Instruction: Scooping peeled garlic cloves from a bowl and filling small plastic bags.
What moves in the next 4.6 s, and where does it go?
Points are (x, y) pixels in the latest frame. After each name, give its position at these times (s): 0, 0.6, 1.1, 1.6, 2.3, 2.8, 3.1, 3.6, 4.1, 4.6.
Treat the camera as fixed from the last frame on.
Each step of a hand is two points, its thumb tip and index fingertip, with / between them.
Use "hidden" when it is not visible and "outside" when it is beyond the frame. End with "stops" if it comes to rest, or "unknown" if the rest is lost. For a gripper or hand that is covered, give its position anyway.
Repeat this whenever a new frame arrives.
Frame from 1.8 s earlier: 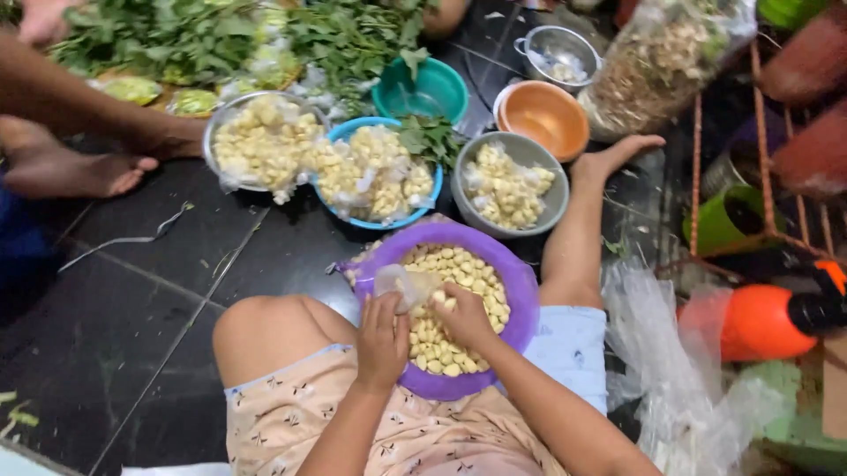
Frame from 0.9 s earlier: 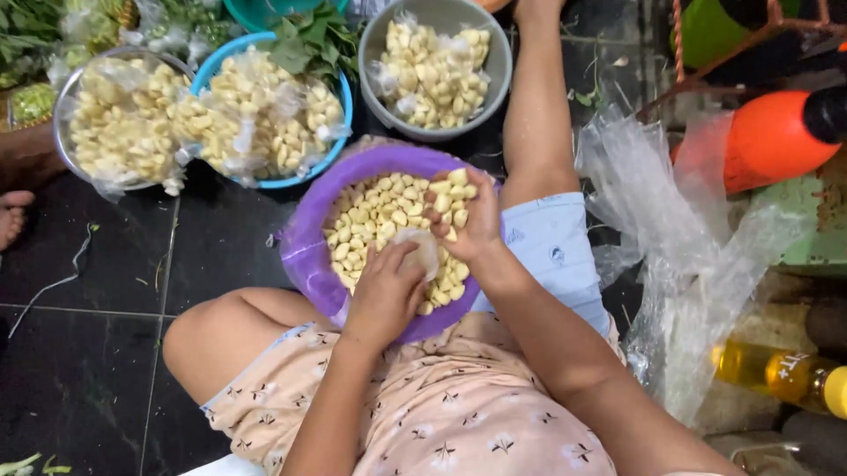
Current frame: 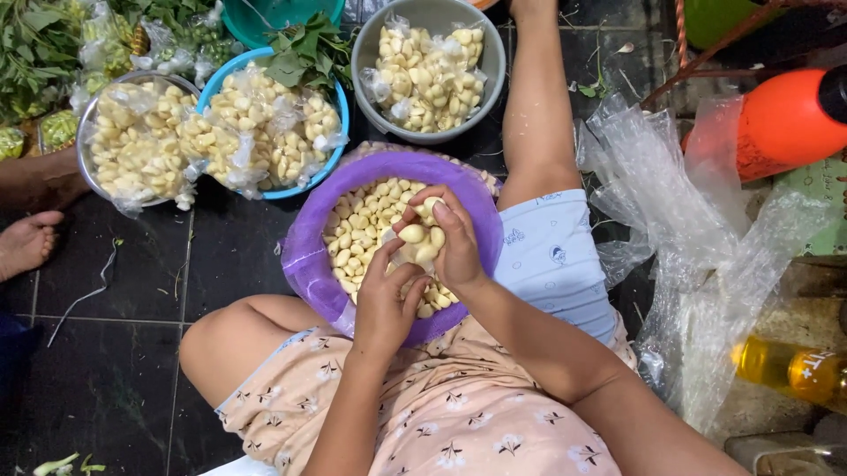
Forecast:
small clear plastic bag: (404, 254) (391, 259) (392, 257) (386, 258) (351, 251) (337, 255) (338, 240) (331, 231) (337, 236) (335, 248)
handful of peeled garlic cloves: (423, 233) (410, 247) (396, 258) hidden hidden hidden hidden hidden hidden hidden
handful of peeled garlic cloves: hidden hidden hidden hidden hidden hidden hidden (399, 244) (413, 205) (349, 200)
left hand: (428, 280)/(424, 277) (421, 283)/(417, 283) (413, 282)/(405, 282) (408, 282)/(406, 284) (366, 270)/(365, 276) (355, 275)/(354, 278) (356, 260)/(354, 263) (351, 251)/(346, 253) (360, 260)/(359, 263) (363, 265)/(362, 265)
right hand: (440, 205)/(416, 200) (420, 227)/(405, 214) (407, 254)/(413, 245) (411, 231)/(383, 227) (422, 296)/(396, 224) (392, 230)/(406, 197) (391, 241)/(396, 200) (393, 253)/(391, 234) (414, 172)/(396, 185) (356, 157)/(339, 172)

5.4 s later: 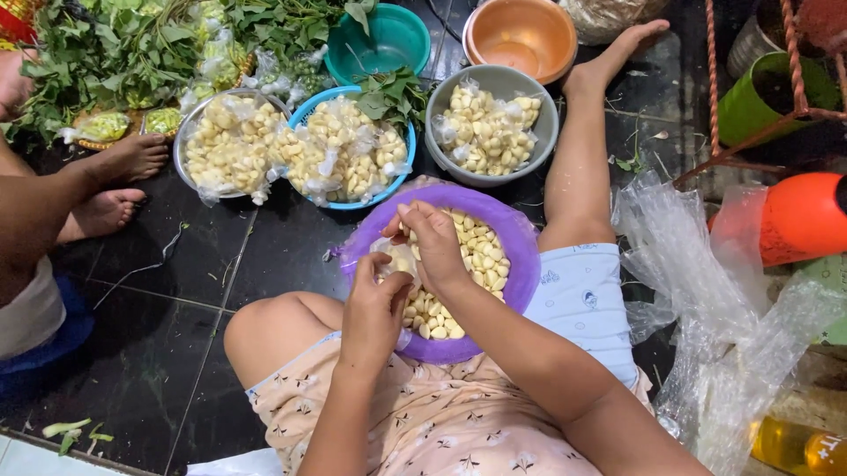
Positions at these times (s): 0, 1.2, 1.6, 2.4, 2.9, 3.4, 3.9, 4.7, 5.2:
small clear plastic bag: (396, 262) (399, 263) (411, 278) (398, 299) (474, 325) (450, 293) (447, 289) (439, 311) (433, 283)
left hand: (411, 287)/(411, 285) (406, 284)/(406, 282) (390, 297)/(401, 270) (415, 320)/(367, 261) (449, 363)/(459, 379) (418, 326)/(435, 336) (440, 317)/(434, 317) (424, 302)/(427, 303) (423, 301)/(430, 292)
right hand: (402, 206)/(408, 232) (436, 275)/(406, 257) (424, 283)/(423, 289) (415, 323)/(448, 314) (577, 195)/(589, 210) (445, 343)/(450, 333) (469, 315)/(471, 312) (416, 283)/(426, 274) (424, 295)/(418, 284)

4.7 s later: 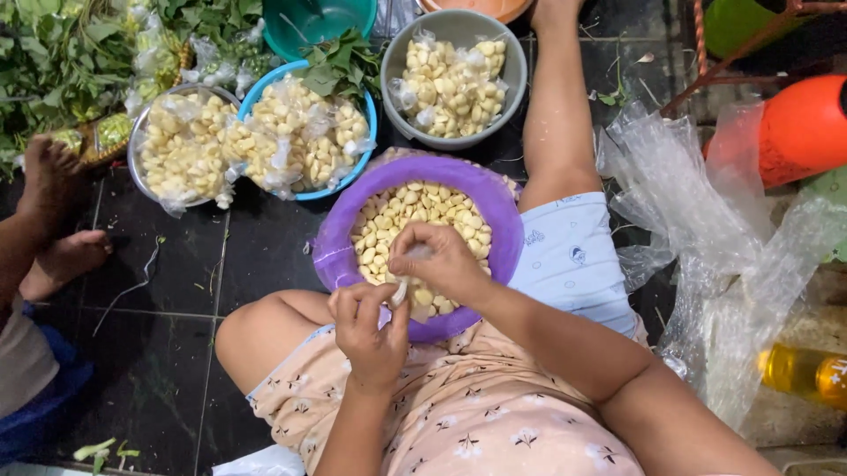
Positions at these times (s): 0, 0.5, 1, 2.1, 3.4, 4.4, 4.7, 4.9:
small clear plastic bag: (414, 295) (409, 266) (410, 270) (451, 220) hidden hidden hidden hidden
small clear plastic bag: hidden hidden hidden hidden (613, 166) (382, 221) (395, 217) (410, 213)
left hand: (398, 287)/(399, 289) (401, 285)/(406, 275) (415, 274)/(403, 263) (398, 269)/(395, 262) (442, 285)/(432, 254) (419, 281)/(421, 280) (416, 274)/(416, 272) (412, 272)/(410, 270)
right hand: (387, 269)/(397, 258) (401, 279)/(395, 269) (417, 267)/(400, 265) (466, 186)/(444, 194) (628, 205)/(637, 196) (440, 259)/(438, 249) (435, 270)/(423, 256) (433, 268)/(432, 256)

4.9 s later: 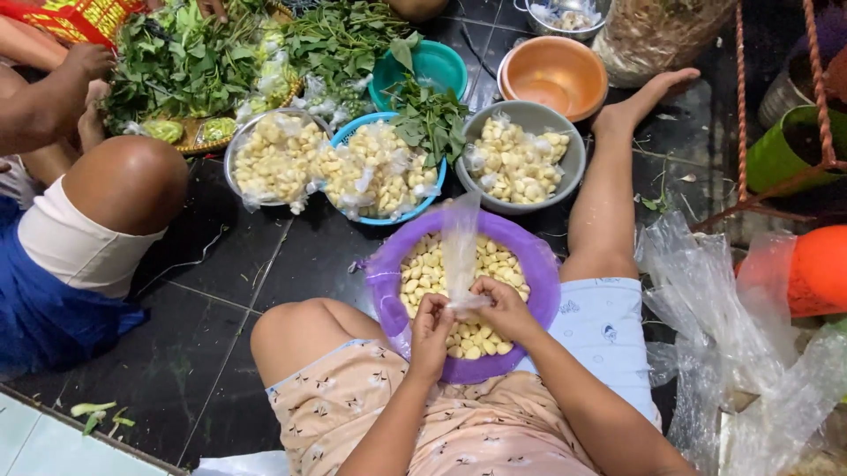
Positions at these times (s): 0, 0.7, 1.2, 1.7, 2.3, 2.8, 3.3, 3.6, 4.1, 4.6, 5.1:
small clear plastic bag: (461, 257) (446, 266) (445, 286) (445, 295) (470, 304) (465, 305) (462, 323) (410, 300) (400, 298) stops
left hand: (452, 310)/(450, 308) (445, 314)/(451, 303) (446, 315)/(442, 302) (433, 312)/(427, 300) (469, 321)/(468, 310) (456, 320)/(469, 314) (447, 346)/(456, 344) (408, 332)/(412, 319) stops
right hand: (468, 312)/(470, 300) (471, 314)/(471, 289) (467, 309)/(470, 291) (457, 323)/(454, 300) (479, 294)/(477, 278) (466, 309)/(466, 302) (473, 325)/(463, 316) (422, 283)/(415, 266) (403, 295)/(411, 265) (417, 301)/(411, 267) (428, 315)/(429, 293)

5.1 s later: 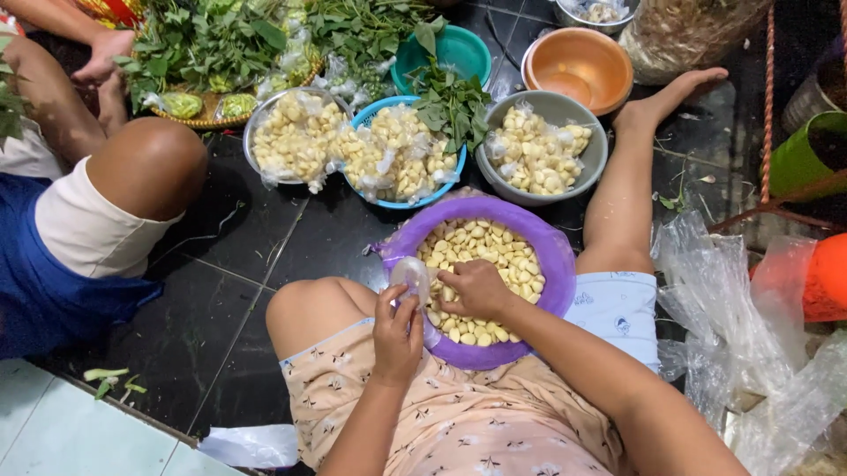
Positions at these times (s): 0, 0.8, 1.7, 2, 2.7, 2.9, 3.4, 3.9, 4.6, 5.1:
small clear plastic bag: (410, 283) (472, 269) (473, 280) (476, 282) (473, 284) (475, 285) (473, 290) (473, 285) (431, 270) (442, 273)
handful of peeled garlic cloves: hidden (503, 253) (495, 279) (502, 270) (520, 254) (509, 277) (491, 265) hidden hidden hidden
left hand: (419, 309)/(421, 299) (468, 297)/(472, 291) (466, 304)/(480, 299) (474, 311)/(487, 304) (474, 310)/(483, 300) (470, 311)/(478, 302) (476, 310)/(478, 306) (472, 313)/(477, 307) (432, 293)/(434, 289) (444, 301)/(449, 297)
right hand: (438, 299)/(440, 278) (513, 233)/(506, 226) (486, 291)/(473, 264) (511, 238)/(497, 250) (496, 249)/(493, 243) (495, 281)/(502, 278) (498, 241)/(484, 254) (496, 248)/(474, 258) (462, 288)/(476, 258) (458, 285)/(465, 273)

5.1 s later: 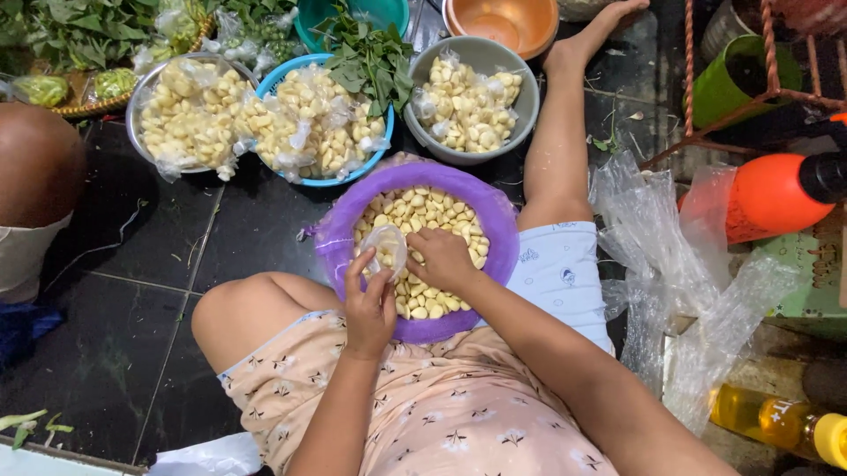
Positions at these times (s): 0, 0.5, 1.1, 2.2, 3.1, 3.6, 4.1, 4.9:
small clear plastic bag: (384, 251) (402, 245) (407, 253) (397, 249) (426, 303) (462, 254) (416, 290) (412, 281)
handful of peeled garlic cloves: hidden (444, 223) (423, 210) hidden hidden hidden hidden hidden
left hand: (391, 280)/(394, 275) (407, 275)/(411, 270) (417, 275)/(419, 270) (409, 276)/(410, 270) (434, 311)/(439, 309) (420, 328)/(437, 304) (385, 292)/(411, 295) (396, 289)/(396, 278)
right hand: (405, 260)/(411, 246) (449, 193)/(435, 200) (436, 186)/(418, 183) (410, 212)/(383, 237) (421, 252)/(442, 245) (436, 343)/(422, 293) (414, 338)/(421, 325) (409, 290)/(413, 279)

